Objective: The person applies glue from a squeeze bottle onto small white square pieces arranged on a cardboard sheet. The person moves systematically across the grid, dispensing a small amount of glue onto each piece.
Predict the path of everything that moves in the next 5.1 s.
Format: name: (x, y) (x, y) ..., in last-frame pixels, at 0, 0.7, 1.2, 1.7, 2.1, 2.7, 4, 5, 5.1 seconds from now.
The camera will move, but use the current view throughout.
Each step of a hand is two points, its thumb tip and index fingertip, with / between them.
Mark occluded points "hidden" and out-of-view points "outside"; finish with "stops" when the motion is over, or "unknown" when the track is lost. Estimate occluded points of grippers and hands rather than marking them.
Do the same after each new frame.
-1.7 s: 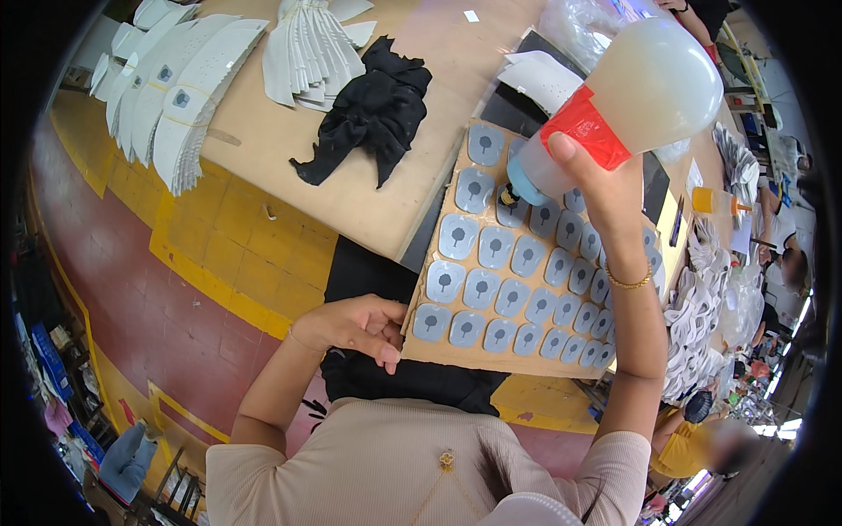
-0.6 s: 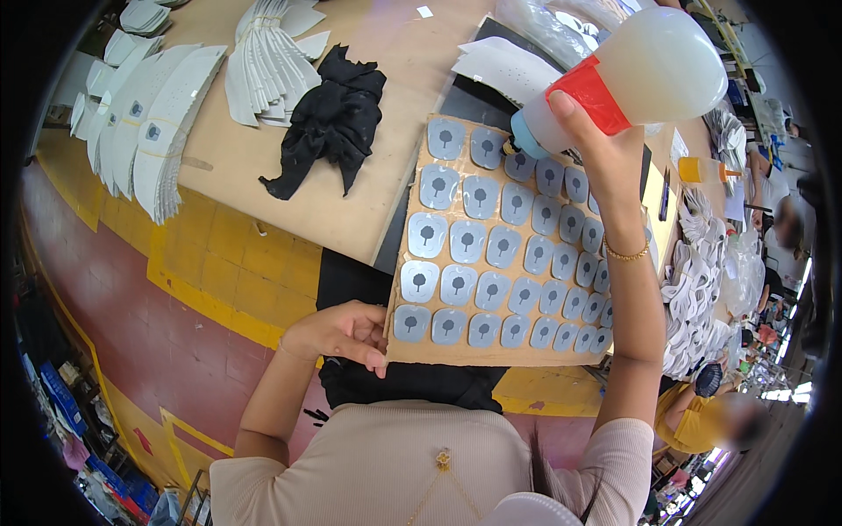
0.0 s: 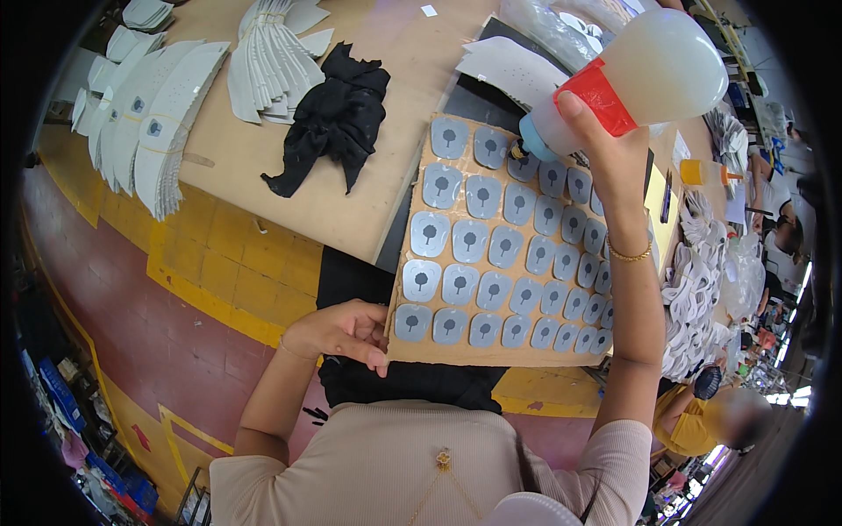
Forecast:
translucent glue squeeze bottle with red tape: (621, 88) (608, 119) (620, 116) (650, 116) (653, 109) (649, 112) (635, 135) (681, 156) (678, 161)
right hand: (566, 98)/(582, 77) (552, 142)/(564, 113) (569, 136)/(578, 107) (621, 110)/(620, 93) (616, 109)/(620, 93) (614, 117)/(617, 99) (593, 149)/(595, 128) (665, 146)/(664, 126) (654, 150)/(657, 131)

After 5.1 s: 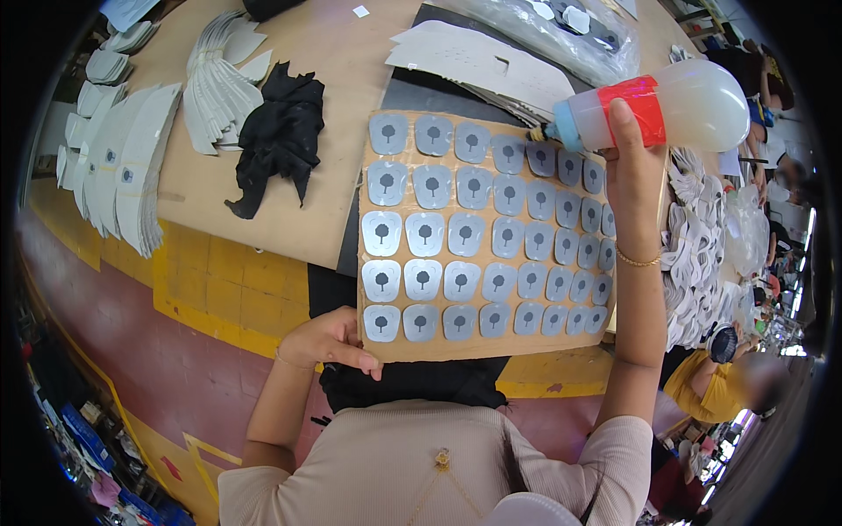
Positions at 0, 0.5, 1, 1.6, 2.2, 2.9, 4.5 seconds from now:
translucent glue squeeze bottle with red tape: (646, 112) (633, 90) (634, 88) (636, 110) (630, 128) (653, 126) (654, 143)
right hand: (615, 104)/(619, 84) (587, 95)/(596, 84) (591, 93)/(594, 86) (602, 121)/(597, 103) (600, 137)/(592, 116) (648, 125)/(625, 105) (617, 150)/(617, 134)

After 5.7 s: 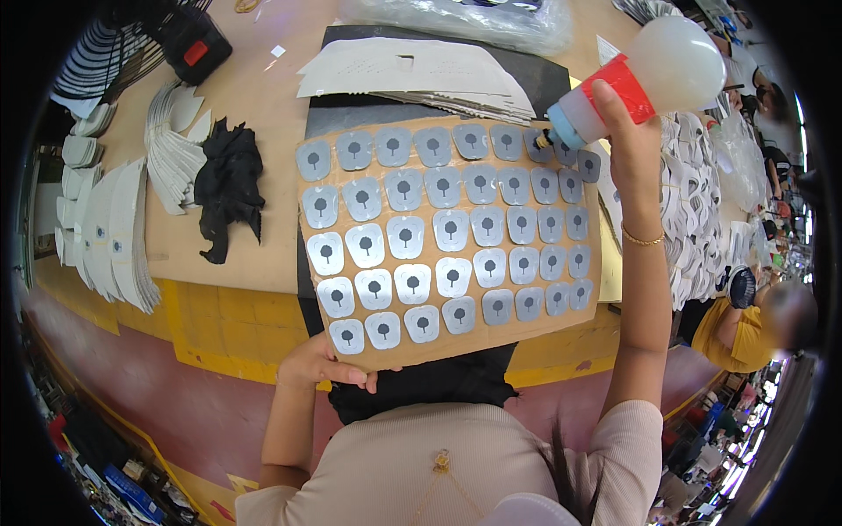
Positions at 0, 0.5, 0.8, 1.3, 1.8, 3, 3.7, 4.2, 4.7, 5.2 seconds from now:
translucent glue squeeze bottle with red tape: (631, 83) (613, 79) (620, 75) (630, 106) (620, 118) (646, 102) (639, 97) (644, 123) (648, 124) (676, 130)
left hand: (363, 381)/(386, 350) (365, 395)/(385, 363) (366, 398)/(386, 366) (368, 400)/(387, 368) (369, 403)/(388, 369) (372, 400)/(391, 367) (372, 399)/(390, 367) (372, 401)/(391, 367) (373, 399)/(391, 367) (364, 407)/(387, 371)
right hand: (601, 85)/(603, 74) (574, 86)/(580, 78) (578, 82)/(586, 77) (611, 106)/(600, 95) (587, 129)/(587, 108) (610, 103)/(618, 89) (610, 102)/(612, 90) (611, 129)/(614, 115) (612, 131)/(618, 115) (657, 122)/(653, 112)

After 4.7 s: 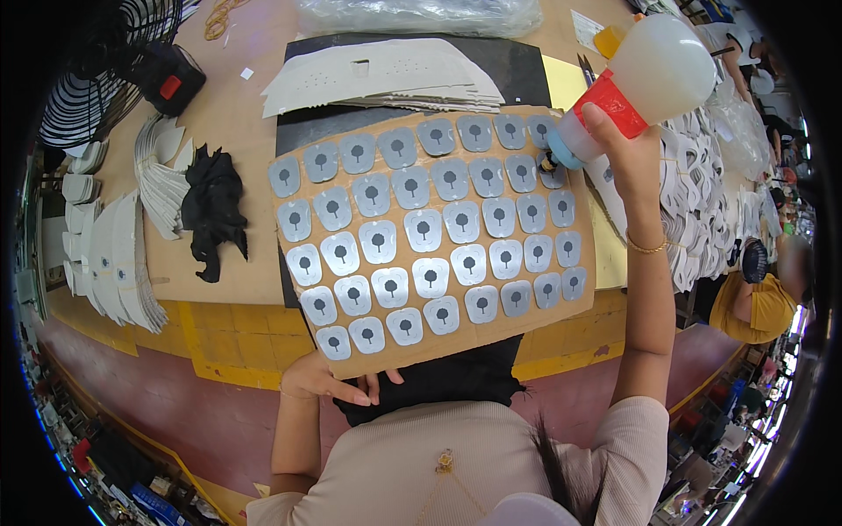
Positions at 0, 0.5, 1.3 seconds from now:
translucent glue squeeze bottle with red tape: (628, 93) (661, 98) (657, 90)
right hand: (587, 106)/(596, 88) (637, 91)/(635, 82) (629, 86)/(627, 78)

